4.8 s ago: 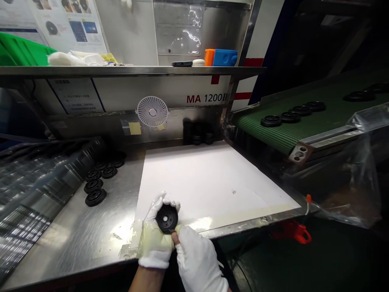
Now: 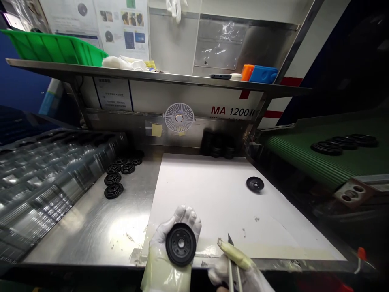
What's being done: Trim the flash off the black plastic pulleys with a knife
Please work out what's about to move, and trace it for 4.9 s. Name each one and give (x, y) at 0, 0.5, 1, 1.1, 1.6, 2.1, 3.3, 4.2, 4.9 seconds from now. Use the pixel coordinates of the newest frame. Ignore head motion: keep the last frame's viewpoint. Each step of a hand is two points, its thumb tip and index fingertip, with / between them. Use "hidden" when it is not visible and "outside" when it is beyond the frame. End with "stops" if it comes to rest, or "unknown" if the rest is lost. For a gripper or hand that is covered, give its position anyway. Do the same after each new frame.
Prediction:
utility knife: hidden hidden hidden outside outside (247, 289) (250, 290) (238, 278) (240, 278)
black plastic pulley: (181, 244) (186, 252) (182, 256) (183, 259) (183, 265) stops
left hand: (177, 219)/(182, 208) (179, 220)/(186, 213) (179, 226)/(181, 220) (180, 230)/(180, 220) (182, 237)/(181, 227) (184, 240)/(182, 230) stops

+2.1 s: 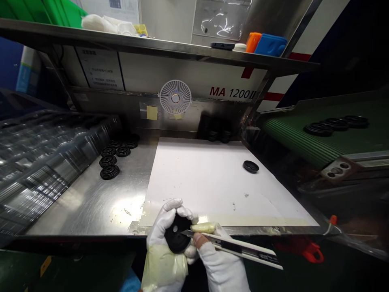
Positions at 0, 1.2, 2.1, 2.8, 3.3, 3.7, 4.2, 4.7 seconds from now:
utility knife: (234, 247) (236, 248) (226, 240) (228, 240) (229, 238) (239, 230) (239, 243) (240, 236)
black plastic pulley: (177, 231) (180, 227) (178, 228) (179, 229) (179, 227) (187, 227) (186, 230) (186, 231)
left hand: (178, 211)/(177, 203) (176, 208)/(177, 202) (176, 208)/(175, 203) (178, 210)/(176, 204) (177, 206)/(178, 198) (195, 221)/(195, 214) (193, 222)/(196, 226) (195, 218)/(193, 222)
right hand: (191, 229)/(193, 230) (196, 226)/(198, 230) (194, 225)/(194, 232) (195, 224)/(196, 230) (195, 225)/(197, 227) (215, 218)/(209, 219) (207, 228)/(206, 237) (211, 226)/(206, 237)

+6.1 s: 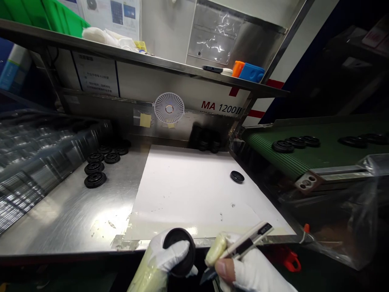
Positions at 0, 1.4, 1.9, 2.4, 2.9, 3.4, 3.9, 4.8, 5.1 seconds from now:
utility knife: (240, 249) (292, 173) (288, 139) outside (211, 255) (185, 207) (173, 207) (171, 199) (178, 197)
black plastic pulley: (179, 251) hidden hidden (71, 190) stops
black plastic pulley: (283, 147) (283, 147) (274, 203) outside (163, 257) (172, 208) (167, 195) (168, 187) (168, 190)
right hand: (219, 260)/(215, 260) (285, 156)/(277, 142) (296, 142)/(290, 126) outside (210, 257)/(208, 272) (190, 206)/(190, 216) (178, 207)/(177, 216) (177, 202)/(174, 207) (181, 201)/(176, 201)

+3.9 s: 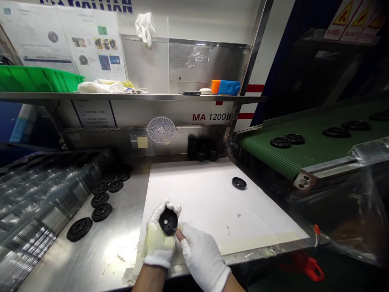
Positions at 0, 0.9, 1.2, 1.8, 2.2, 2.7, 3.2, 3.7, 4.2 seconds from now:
utility knife: (176, 231) (174, 222) (180, 219) (179, 221) (179, 224) (176, 228) (177, 230) (176, 234) (177, 236)
black plastic pulley: (168, 221) (169, 211) (169, 214) (168, 217) (169, 218) (168, 216) (170, 219) (171, 220) (172, 221)
left hand: (166, 205)/(165, 203) (166, 198)/(164, 192) (167, 199)/(169, 193) (167, 201)/(168, 195) (167, 204)/(171, 197) (165, 204)/(167, 196) (165, 207)/(168, 197) (167, 207)/(167, 199) (168, 205)/(168, 202)
right hand: (180, 230)/(181, 240) (179, 225)/(178, 231) (183, 223)/(179, 224) (183, 224)/(182, 230) (182, 227)/(180, 228) (180, 230)/(178, 237) (180, 232)/(179, 238) (180, 237)/(179, 244) (181, 238)/(180, 247)

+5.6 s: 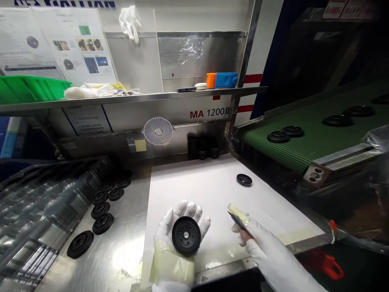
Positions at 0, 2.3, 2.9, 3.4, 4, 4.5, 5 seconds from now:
utility knife: (238, 223) (220, 188) (187, 231) (185, 229) (183, 235) (185, 230) (179, 237)
black plastic pulley: (186, 235) (99, 225) stops
black plastic pulley: (278, 136) (215, 205) (170, 233) (169, 235) (171, 232) (170, 230) (170, 225)
left hand: (175, 208)/(183, 203) (155, 207)/(160, 196) (170, 215)/(170, 207) (169, 214)/(170, 208) (170, 214)/(169, 207) (168, 213)/(168, 206) (166, 210)/(165, 200)
right hand: (243, 234)/(231, 223) (215, 192)/(218, 198) (194, 232)/(193, 240) (190, 232)/(189, 238) (188, 237)/(188, 243) (187, 234)/(188, 240) (184, 239)/(184, 245)

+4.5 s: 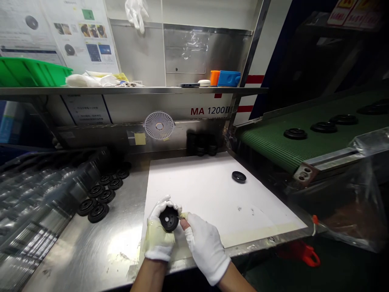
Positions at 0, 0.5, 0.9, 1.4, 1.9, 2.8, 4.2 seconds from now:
utility knife: (182, 219) (177, 225) (178, 221) (180, 221) (183, 221) (181, 223) (227, 223)
black plastic pulley: (168, 218) (169, 214) (169, 215) (170, 215) (172, 216) (171, 218) (192, 225)
left hand: (167, 203)/(167, 197) (165, 201)/(164, 192) (169, 198)/(167, 192) (168, 198)/(169, 194) (168, 200)/(170, 195) (168, 204)/(172, 196) (181, 196)/(193, 195)
right hand: (184, 222)/(184, 228) (181, 226)/(180, 232) (182, 223)/(181, 228) (184, 223)/(183, 228) (186, 224)/(185, 229) (185, 226)/(183, 229) (229, 236)/(222, 222)

